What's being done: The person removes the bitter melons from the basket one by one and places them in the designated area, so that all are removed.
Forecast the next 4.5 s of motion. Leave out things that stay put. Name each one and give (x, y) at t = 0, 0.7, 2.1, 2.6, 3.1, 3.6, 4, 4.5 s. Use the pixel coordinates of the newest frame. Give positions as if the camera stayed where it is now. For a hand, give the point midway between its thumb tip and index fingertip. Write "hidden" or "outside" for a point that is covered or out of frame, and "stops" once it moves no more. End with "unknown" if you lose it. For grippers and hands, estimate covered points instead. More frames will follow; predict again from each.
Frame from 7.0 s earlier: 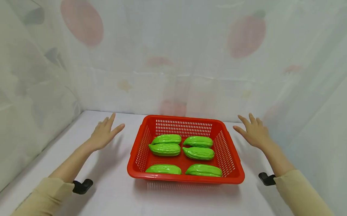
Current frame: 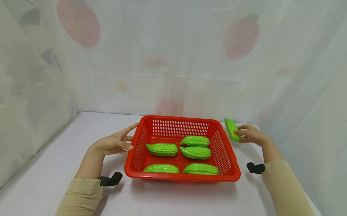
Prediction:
green bitter melon: (232, 130) (234, 136) (233, 138) stops
right hand: (232, 131) (234, 137) (234, 140) (234, 139) (236, 134) (234, 126) (229, 115) (218, 109)

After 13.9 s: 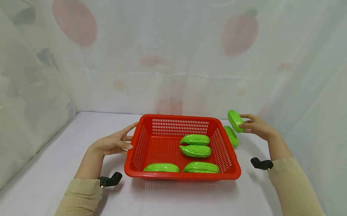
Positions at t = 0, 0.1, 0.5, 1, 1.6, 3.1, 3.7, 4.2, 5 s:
green bitter melon: (236, 121) (238, 122) (243, 129) (245, 135) (246, 137) stops
right hand: (235, 121) (237, 122) (243, 129) (245, 135) (246, 137) (252, 135) (250, 127) (240, 120) (221, 112)

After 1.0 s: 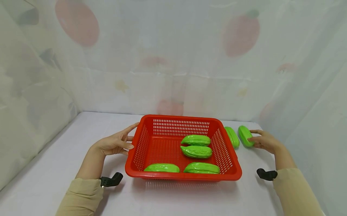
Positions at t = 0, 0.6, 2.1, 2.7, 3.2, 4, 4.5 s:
right hand: (246, 136) (247, 138) (253, 136) (251, 128) (241, 120) (222, 112) (204, 113)

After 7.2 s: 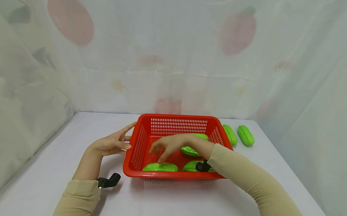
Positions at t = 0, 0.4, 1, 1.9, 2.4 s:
right hand: (150, 160) (150, 164) (151, 166) stops

